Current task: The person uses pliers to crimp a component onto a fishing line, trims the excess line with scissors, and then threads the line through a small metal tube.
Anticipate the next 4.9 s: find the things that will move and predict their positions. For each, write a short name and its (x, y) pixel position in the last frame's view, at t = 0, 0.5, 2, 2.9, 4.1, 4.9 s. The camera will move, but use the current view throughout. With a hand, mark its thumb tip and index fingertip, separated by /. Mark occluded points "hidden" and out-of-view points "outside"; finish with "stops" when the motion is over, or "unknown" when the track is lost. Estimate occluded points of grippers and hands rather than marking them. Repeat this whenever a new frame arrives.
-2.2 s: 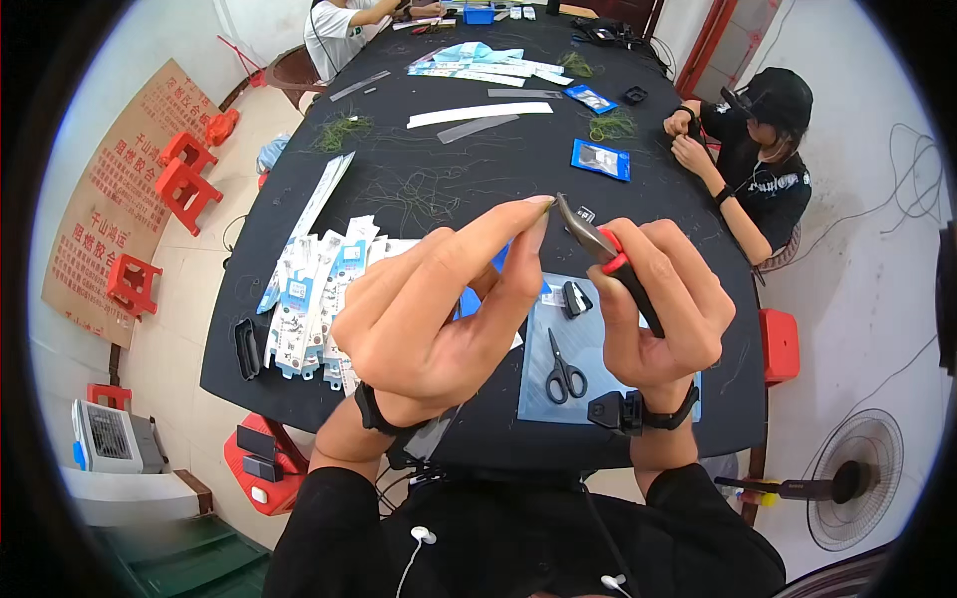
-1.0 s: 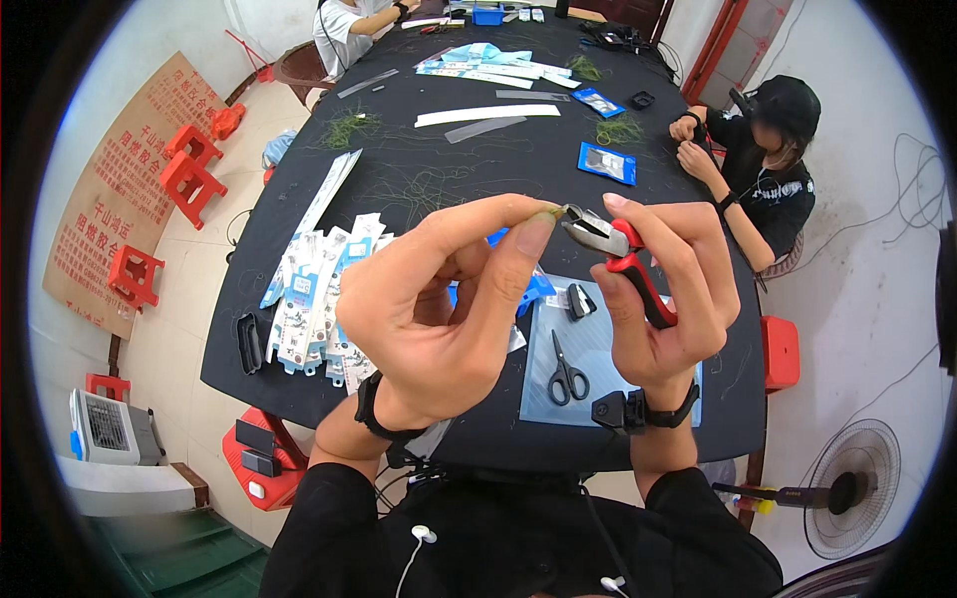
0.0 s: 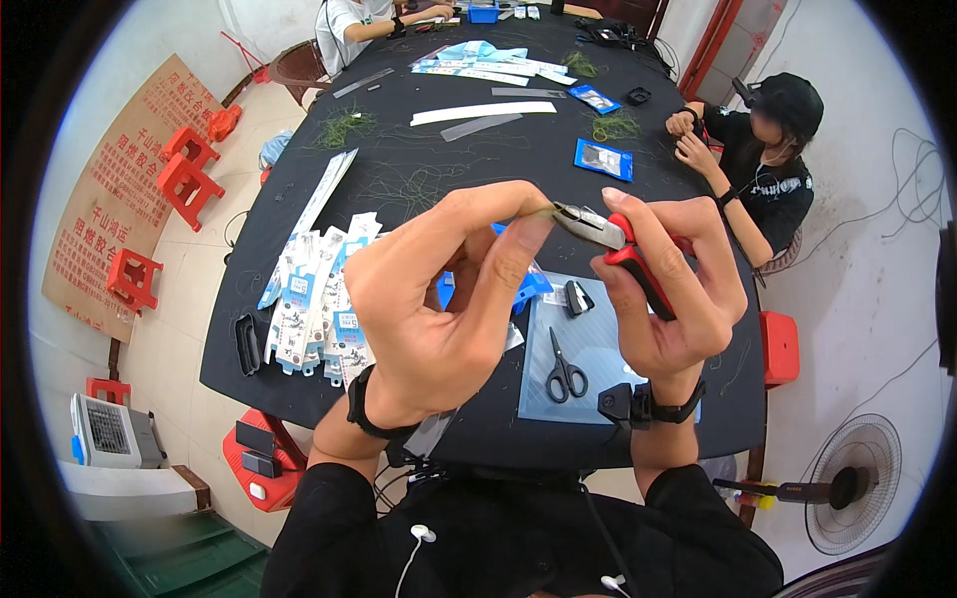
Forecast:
red and black pliers: (619, 247) (617, 252) (604, 282) (593, 277) (596, 293) (595, 289)
green fishing line with hooks: (553, 212) (552, 205) (543, 241) (535, 243) (535, 263) (538, 262)
left hand: (529, 217)/(528, 203) (518, 215)/(524, 191) (531, 239)/(571, 233) (507, 226)/(576, 232) (502, 242)/(585, 268) (493, 244)/(576, 266)
right hand: (588, 260)/(613, 195) (588, 267)/(603, 206) (580, 310)/(577, 240) (558, 297)/(579, 225) (554, 304)/(576, 232) (559, 301)/(584, 241)

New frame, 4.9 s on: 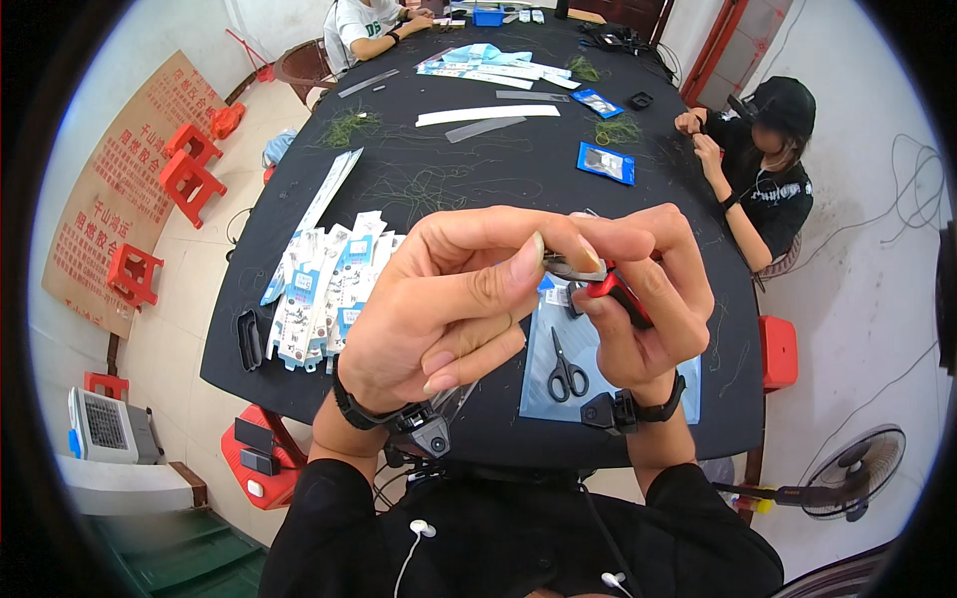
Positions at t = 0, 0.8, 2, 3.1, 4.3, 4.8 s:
red and black pliers: (600, 284) (597, 301) (597, 301) (597, 314) (602, 298) (605, 298)
green fishing line with hooks: (547, 256) (535, 269) (542, 273) (542, 276) (551, 260) (552, 257)
left hand: (507, 235)/(585, 258) (517, 261)/(555, 251) (515, 280)/(535, 273) (512, 269)/(573, 269) (525, 249)/(579, 248) (508, 241)/(569, 247)
right hand: (565, 295)/(590, 238) (553, 321)/(566, 243) (550, 317)/(570, 233) (560, 329)/(570, 251) (556, 313)/(577, 242) (557, 316)/(583, 241)

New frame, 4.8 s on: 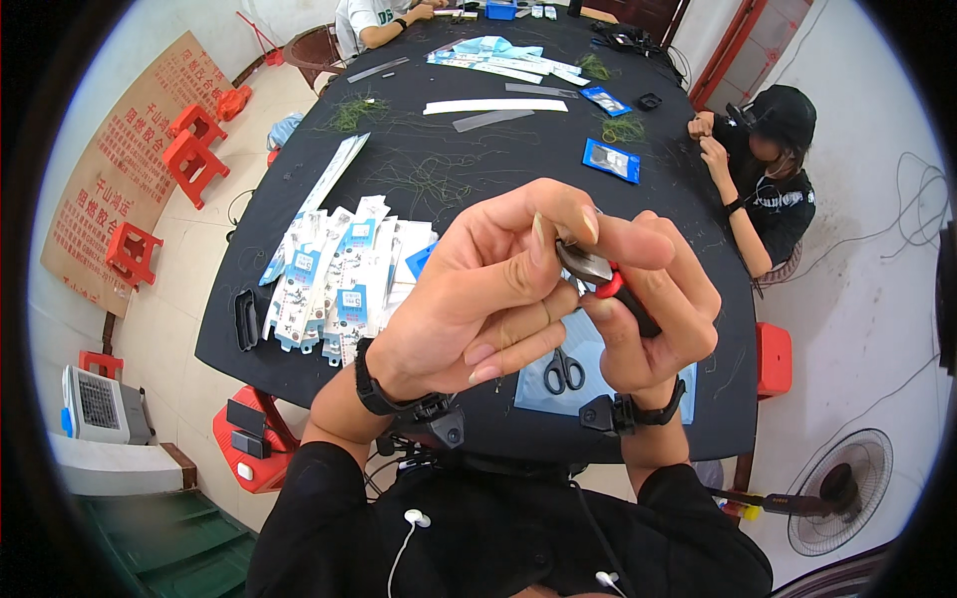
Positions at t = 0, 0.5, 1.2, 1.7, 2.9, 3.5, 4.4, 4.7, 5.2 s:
red and black pliers: (609, 284) (615, 291) (636, 272) (634, 265) (623, 267) (611, 266) (605, 261) (608, 259) (622, 250)
green fishing line with hooks: (559, 239) (568, 248) hidden hidden (596, 221) (597, 206) (572, 194) (575, 191) (562, 189)
left hand: (518, 218)/(578, 227) (541, 243)/(594, 240) (520, 231)/(561, 199) (525, 237)/(572, 199) (551, 241)/(583, 202) (554, 239)/(587, 200) (528, 201)/(537, 168) (530, 206)/(539, 174) (533, 195)/(534, 178)
right hand: (560, 301)/(590, 227) (568, 307)/(590, 230) (596, 293)/(627, 212) (596, 289)/(632, 205) (593, 288)/(594, 223) (649, 260)/(559, 288) (607, 274)/(565, 261) (606, 273)/(571, 259) (594, 270)/(603, 218)

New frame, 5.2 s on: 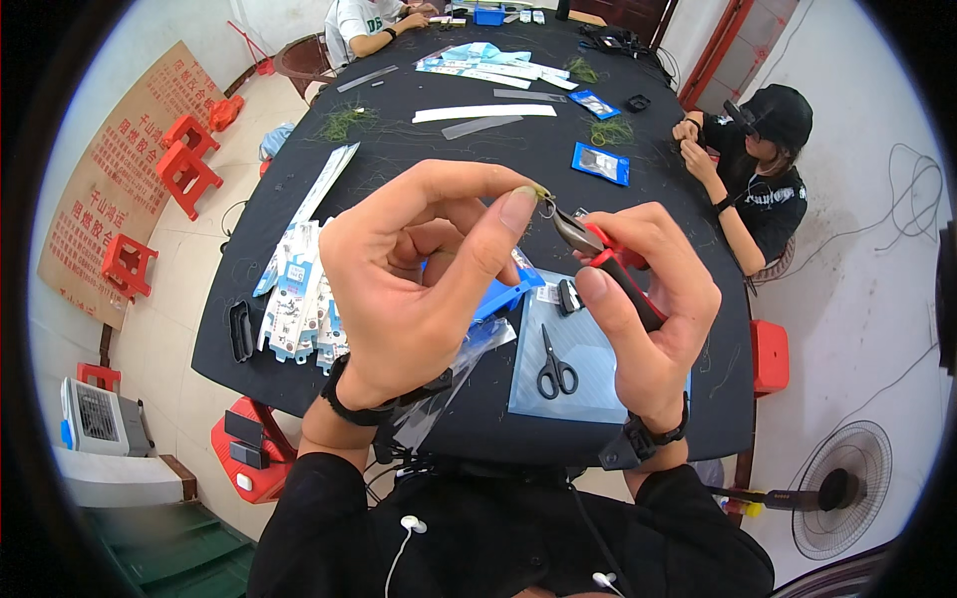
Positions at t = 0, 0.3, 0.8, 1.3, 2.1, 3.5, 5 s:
red and black pliers: (606, 256) (645, 240) (628, 251) (622, 251) (620, 248) (644, 266) (613, 246)
green fishing line with hooks: (543, 197) (555, 213) (552, 209) (545, 210) (540, 209) (572, 220) (537, 204)
left hand: (514, 204)/(515, 187) (522, 215)/(526, 199) (519, 212)/(536, 193) (514, 216)/(536, 194) (509, 218)/(531, 197) (521, 231)/(532, 208) (505, 214)/(527, 189)
right hand: (578, 277)/(586, 224) (609, 259)/(626, 203) (587, 270)/(618, 203) (573, 279)/(621, 198) (579, 271)/(622, 194) (590, 281)/(627, 213) (581, 259)/(610, 198)

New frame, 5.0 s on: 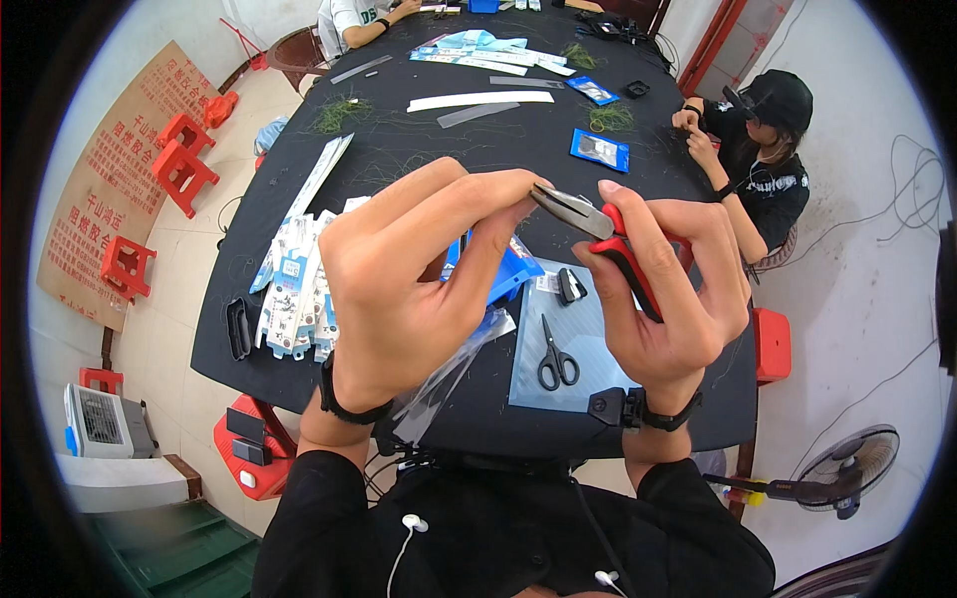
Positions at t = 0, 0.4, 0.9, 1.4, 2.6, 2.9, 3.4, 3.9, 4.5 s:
red and black pliers: (613, 235) (608, 232) (605, 232) (598, 231) (613, 240) (655, 227) (595, 261) (587, 271) (561, 323)
green fishing line with hooks: (532, 191) (529, 188) (528, 189) (525, 188) (536, 194) (534, 201) (450, 153) (430, 151) (355, 141)
left hand: (499, 203)/(522, 176) (500, 200)/(526, 175) (497, 200)/(521, 178) (494, 197)/(522, 175) (510, 209)/(527, 188) (509, 204)/(509, 187) (420, 152)/(467, 151) (403, 146)/(443, 131) (333, 144)/(362, 126)
right hand: (580, 249)/(610, 185) (579, 244)/(607, 183) (581, 243)/(606, 185) (574, 245)/(601, 185) (582, 257)/(614, 189) (612, 236)/(635, 186) (529, 301)/(560, 255) (512, 297)/(545, 245) (451, 364)/(509, 323)

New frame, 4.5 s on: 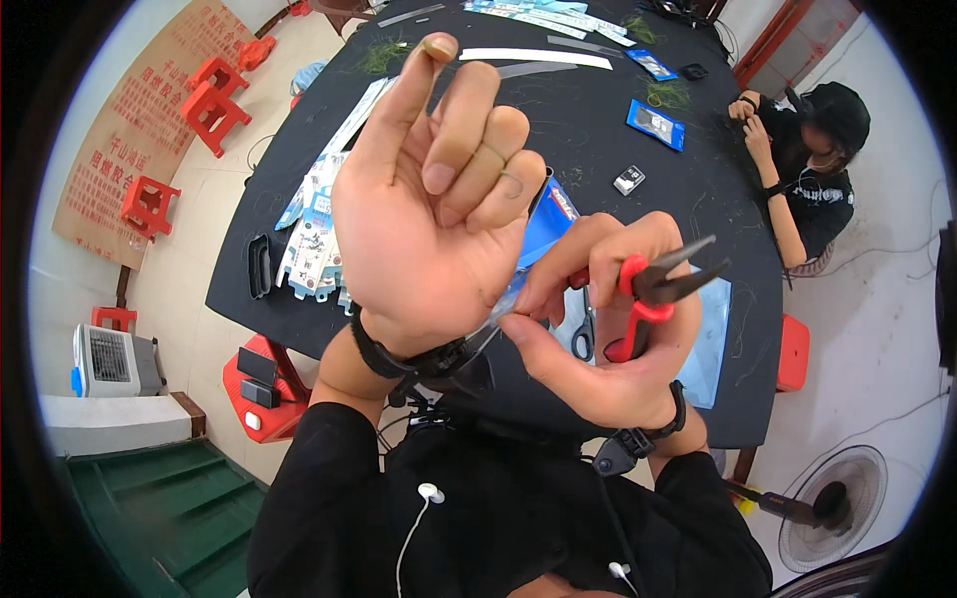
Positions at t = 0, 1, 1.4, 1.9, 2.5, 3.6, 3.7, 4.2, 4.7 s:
red and black pliers: (640, 295) (776, 251) (778, 250) (771, 231) (763, 228) (762, 226) (764, 229) (759, 233) (718, 180)
green fishing line with hooks: (435, 52) (649, 204) (659, 216) (661, 215) (658, 226) (656, 215) (655, 211) (665, 203) (649, 198)
left hand: (402, 57)/(446, 37) (602, 192)/(610, 158) (602, 209)/(636, 182) (608, 206)/(637, 185) (620, 219)/(636, 204) (636, 223)/(646, 161) (642, 235)/(662, 143) (630, 207)/(638, 65) (612, 199)/(643, 58)
right hand: (508, 325)/(585, 287) (652, 237)/(731, 236) (662, 235)/(736, 228) (672, 241)/(725, 222) (676, 240)/(718, 220) (664, 223)/(716, 215) (665, 215)/(717, 215) (665, 210)/(720, 215) (690, 210)/(707, 173)

